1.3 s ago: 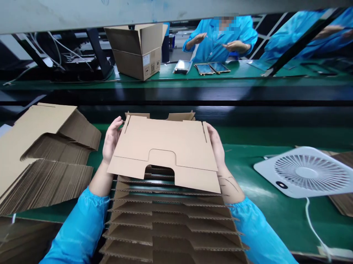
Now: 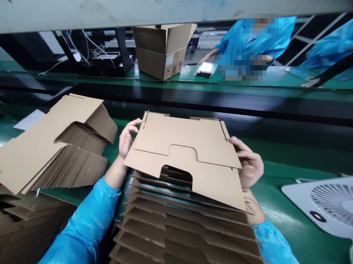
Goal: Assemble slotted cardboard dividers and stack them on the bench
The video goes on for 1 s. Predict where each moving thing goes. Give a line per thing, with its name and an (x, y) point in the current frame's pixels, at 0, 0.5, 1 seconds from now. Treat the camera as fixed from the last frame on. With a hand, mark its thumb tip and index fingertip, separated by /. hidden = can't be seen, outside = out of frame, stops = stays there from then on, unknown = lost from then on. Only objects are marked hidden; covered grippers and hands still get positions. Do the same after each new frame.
notched cardboard panel: (183, 139) (193, 130) (201, 122)
notched cardboard panel: (182, 166) (185, 159) (184, 154)
left hand: (127, 132)/(137, 134) (128, 134)/(137, 127) (125, 133)/(140, 118)
right hand: (247, 165)/(235, 157) (249, 165)/(243, 135) (274, 167)/(242, 127)

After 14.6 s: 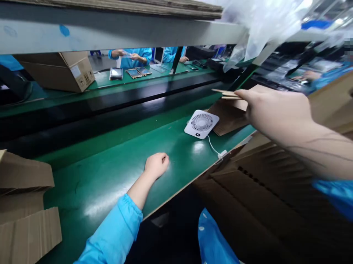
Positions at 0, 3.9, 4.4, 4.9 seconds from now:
long slotted cardboard strip: (234, 96) (137, 143) (158, 153) (158, 155)
left hand: (166, 157)/(168, 162) (150, 233)/(148, 248) (81, 206)/(68, 199) (88, 194)/(75, 188)
right hand: (240, 97)/(239, 98) (162, 158)/(165, 156) (181, 153)/(184, 145) (181, 148)/(191, 144)

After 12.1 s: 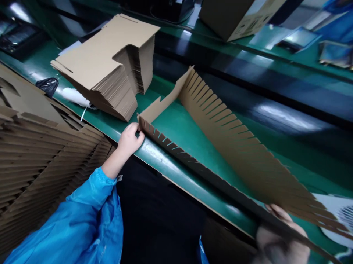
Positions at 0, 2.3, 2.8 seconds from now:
long slotted cardboard strip: (243, 147) (274, 129) (274, 129)
notched cardboard panel: (167, 101) (161, 109) (161, 109)
notched cardboard panel: (108, 50) (104, 57) (207, 128)
left hand: (139, 132)/(139, 131) (93, 95)/(99, 88) (134, 170)/(155, 169)

